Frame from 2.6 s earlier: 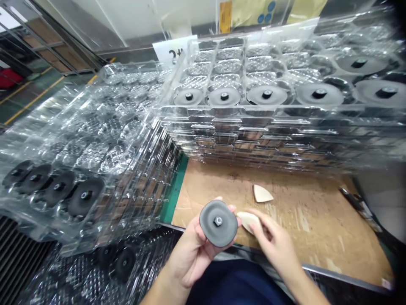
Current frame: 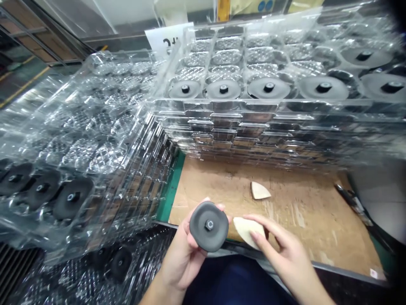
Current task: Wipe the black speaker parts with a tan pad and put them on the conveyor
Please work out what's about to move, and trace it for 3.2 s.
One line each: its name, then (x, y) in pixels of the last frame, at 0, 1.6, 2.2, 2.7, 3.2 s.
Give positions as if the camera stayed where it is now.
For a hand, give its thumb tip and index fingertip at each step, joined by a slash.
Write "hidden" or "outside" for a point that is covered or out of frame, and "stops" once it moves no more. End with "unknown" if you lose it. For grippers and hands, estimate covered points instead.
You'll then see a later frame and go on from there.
black speaker part: (209, 226) (228, 241) (227, 214) (229, 241) (231, 260)
tan wedge-shaped pad: (249, 230) (234, 208) (220, 228) (245, 242) (210, 239)
left hand: (198, 238)/(207, 203) (212, 228)/(238, 223) (230, 231)/(226, 199) (228, 264)/(228, 213) (238, 244)/(244, 225)
right hand: (251, 231)/(243, 220) (246, 216)/(233, 207) (241, 245)/(222, 223) (259, 255)/(239, 235) (250, 251)/(221, 245)

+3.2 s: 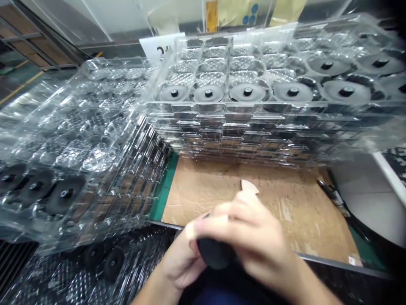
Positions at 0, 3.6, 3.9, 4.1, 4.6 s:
tan wedge-shaped pad: (198, 230) (218, 201) stops
left hand: (221, 231)/(230, 217) (176, 267)/(188, 240) (202, 194)/(206, 186) (204, 193)/(210, 188) (206, 194)/(212, 190)

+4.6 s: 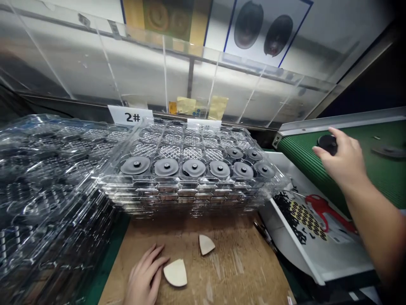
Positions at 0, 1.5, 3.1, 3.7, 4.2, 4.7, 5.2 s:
black speaker part: (328, 145) outside (193, 291) (182, 303) outside (138, 285) (137, 282)
tan wedge-shaped pad: (176, 273) (170, 288) outside (189, 296) (202, 245) (189, 272) (175, 291)
left hand: (162, 267)/(169, 259) outside/(128, 288) outside/(186, 271) unknown
right hand: (318, 147)/(334, 131) (170, 291)/(168, 282) outside/(178, 300) outside (208, 255)/(200, 241) (182, 292)/(182, 266) (177, 285)/(172, 274)

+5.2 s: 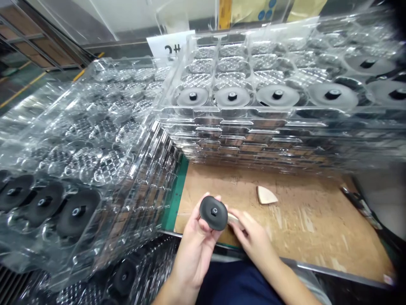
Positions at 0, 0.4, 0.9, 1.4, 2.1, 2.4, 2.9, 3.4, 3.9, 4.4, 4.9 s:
black speaker part: (214, 213) (236, 219) (267, 243) (272, 239) (225, 214) (211, 210) (211, 215) (216, 216) (231, 220) (246, 230) (259, 272)
tan wedge-shaped pad: (233, 220) (245, 245) (272, 220) (293, 260) (249, 244) (235, 223) (226, 239) (232, 242) (266, 210) (247, 254) (268, 214)
left hand: (205, 218)/(208, 197) (236, 231)/(230, 203) (271, 250)/(257, 205) (279, 261)/(254, 202) (225, 220)/(215, 194) (207, 217)/(203, 192) (212, 222)/(205, 195) (213, 224)/(206, 194) (227, 228)/(219, 198) (247, 240)/(243, 215) (263, 286)/(258, 230)
right hand: (238, 219)/(232, 209) (247, 243)/(233, 225) (274, 247)/(264, 223) (302, 266)/(291, 243) (260, 235)/(247, 220) (239, 218)/(233, 210) (239, 240)/(226, 222) (244, 230)/(232, 217) (260, 216)/(253, 201) (269, 265)/(247, 246) (283, 231)/(263, 215)

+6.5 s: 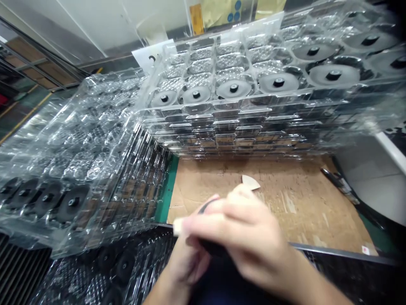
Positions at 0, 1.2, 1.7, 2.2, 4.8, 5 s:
black speaker part: hidden (214, 219) (216, 247) (207, 225) (34, 161) (90, 161)
tan wedge-shaped pad: (181, 226) (238, 222) (194, 233) (224, 198) stops
right hand: (222, 219)/(200, 214) (244, 230)/(227, 213) (224, 224)/(203, 221) (231, 198)/(223, 192) unknown

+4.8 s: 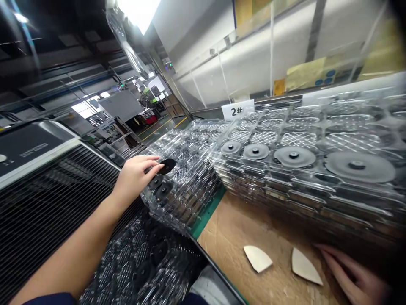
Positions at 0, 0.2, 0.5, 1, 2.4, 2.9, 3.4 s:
black speaker part: (166, 166) (179, 171) (180, 172) (180, 172) (180, 172) (180, 172) hidden
left hand: (165, 169)/(164, 171) (176, 169)/(175, 171) (164, 182)/(166, 172) (237, 239)/(240, 221) (261, 296)/outside outside (243, 249)/(248, 245)

